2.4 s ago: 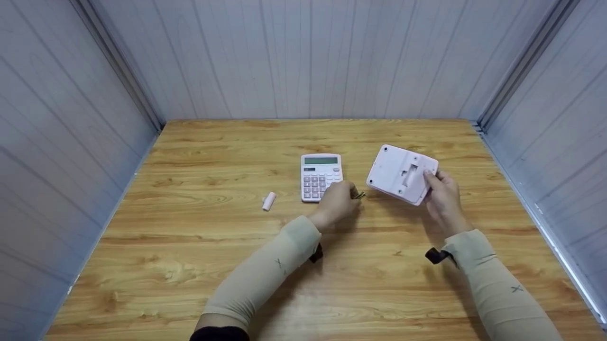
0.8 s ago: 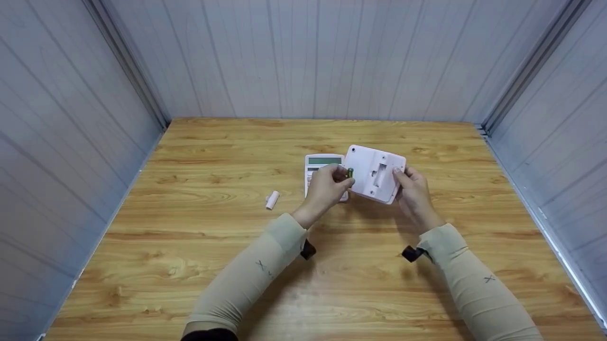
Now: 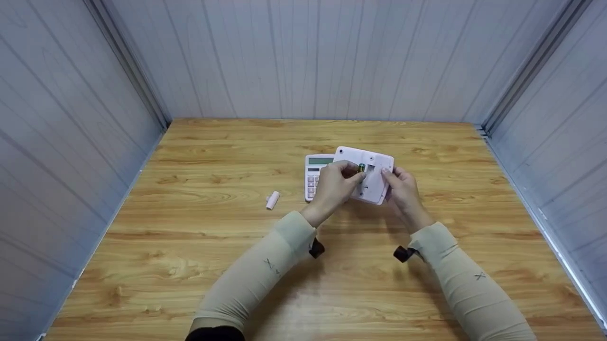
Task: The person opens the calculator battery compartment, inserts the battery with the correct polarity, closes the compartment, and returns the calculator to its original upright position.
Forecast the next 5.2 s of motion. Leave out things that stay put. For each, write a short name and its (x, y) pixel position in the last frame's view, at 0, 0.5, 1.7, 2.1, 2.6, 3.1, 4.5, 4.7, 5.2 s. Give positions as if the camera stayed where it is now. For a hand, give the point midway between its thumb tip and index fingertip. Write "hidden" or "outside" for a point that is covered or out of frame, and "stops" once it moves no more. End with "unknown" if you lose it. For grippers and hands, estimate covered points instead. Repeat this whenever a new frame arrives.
pale pink calculator: (363, 175) (359, 175) (354, 176) (354, 176) (352, 176) (350, 178) (355, 178) stops
left hand: (360, 171) (363, 171) (360, 167) (341, 158) (339, 162) (333, 163) (325, 162) (317, 163) (299, 165)
right hand: (378, 165) (374, 164) (370, 165) (370, 165) (368, 165) (364, 167) (372, 165) stops

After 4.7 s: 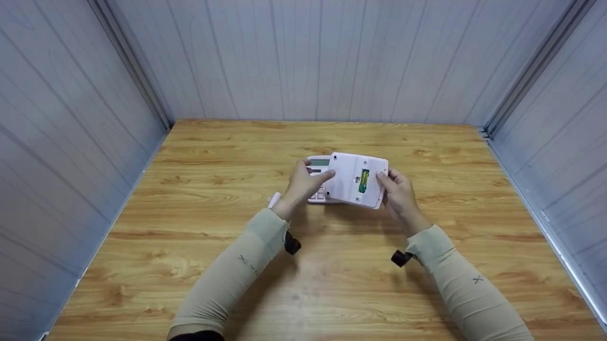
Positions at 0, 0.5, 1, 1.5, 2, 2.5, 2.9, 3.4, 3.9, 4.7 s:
small pink battery cover: (274, 200) (274, 200) (274, 200) (274, 200) (275, 199) (278, 198) (280, 191) (287, 179) (301, 174) (327, 177)
left hand: (318, 164) (301, 166) (292, 176) (277, 188) (270, 201) (273, 204) (275, 196) (284, 181) (300, 177) (324, 176)

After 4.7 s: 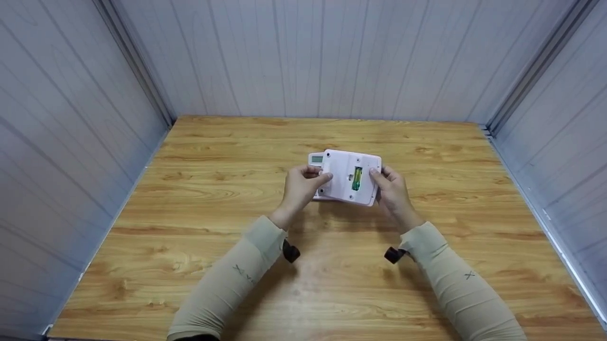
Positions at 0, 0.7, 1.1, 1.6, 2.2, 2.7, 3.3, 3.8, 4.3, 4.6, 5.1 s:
small pink battery cover: (326, 174) (343, 175) (349, 178) (350, 180) stops
left hand: (324, 173) (341, 176) (345, 179) (347, 178) (342, 177) (333, 173) (318, 170) (321, 181) (317, 180) stops

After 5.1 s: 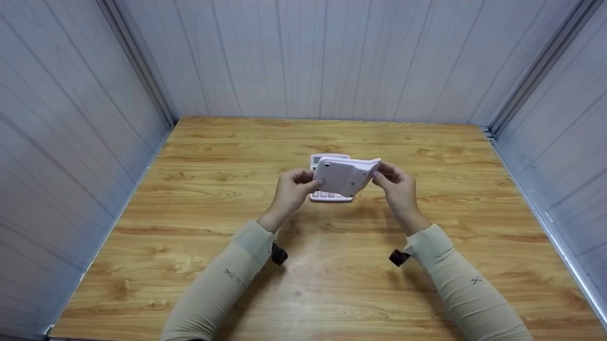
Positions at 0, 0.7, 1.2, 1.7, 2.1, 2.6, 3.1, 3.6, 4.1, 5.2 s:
pale pink calculator: (346, 176) (349, 174) (347, 179) (345, 181) (341, 183) (346, 183) (357, 180) (368, 178) (375, 180) (381, 176)
left hand: (319, 178) (322, 181) (324, 188) (320, 186) (321, 191) (326, 196) (336, 195) (347, 196) (353, 196) (361, 193)
right hand: (370, 166) (373, 165) (370, 167) (370, 168) (365, 167) (370, 166) (379, 163) (388, 164) (395, 167) (395, 165)

